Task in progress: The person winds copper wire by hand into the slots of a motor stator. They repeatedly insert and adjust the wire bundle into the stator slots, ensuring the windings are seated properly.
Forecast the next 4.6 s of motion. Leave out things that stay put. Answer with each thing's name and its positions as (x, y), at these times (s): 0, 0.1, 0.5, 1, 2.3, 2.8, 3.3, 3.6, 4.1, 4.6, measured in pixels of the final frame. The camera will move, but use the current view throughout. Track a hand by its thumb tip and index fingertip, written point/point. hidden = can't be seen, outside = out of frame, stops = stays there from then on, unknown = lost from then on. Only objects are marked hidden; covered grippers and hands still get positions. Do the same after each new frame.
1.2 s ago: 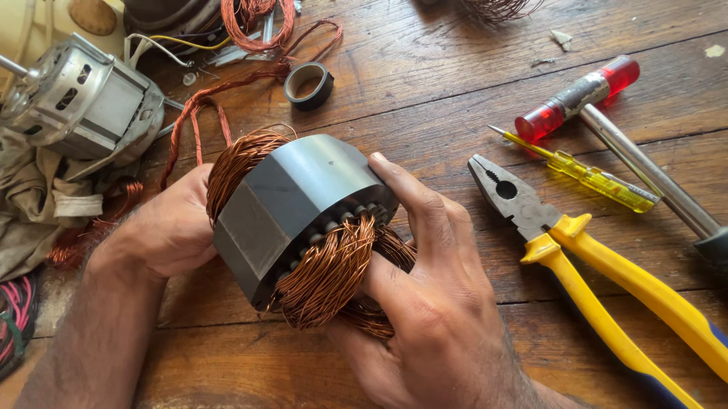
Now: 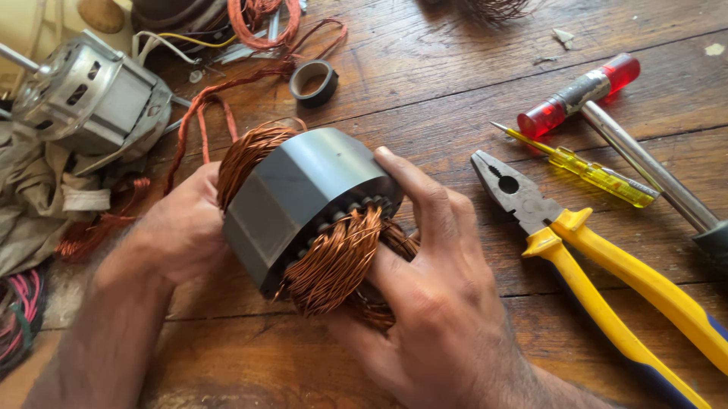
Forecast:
motor stator with copper windings: (312, 212) (314, 211) (319, 206) (341, 201) (356, 199) (365, 196) (332, 210) (332, 208) (326, 205) (311, 204)
left hand: (268, 215)/(292, 192) (274, 215)/(296, 193) (276, 204)/(299, 186) (295, 205)/(315, 184) (309, 210)/(325, 192) (319, 204)/(335, 186) (293, 218)/(315, 197) (290, 217)/(317, 188) (282, 205)/(308, 186) (273, 205)/(298, 185)
right hand: (337, 317)/(330, 227) (341, 319)/(331, 228) (346, 305)/(345, 237) (365, 299)/(357, 234) (373, 292)/(365, 233) (382, 287)/(368, 221) (353, 295)/(340, 236) (356, 291)/(347, 228) (354, 303)/(345, 233) (340, 303)/(323, 240)

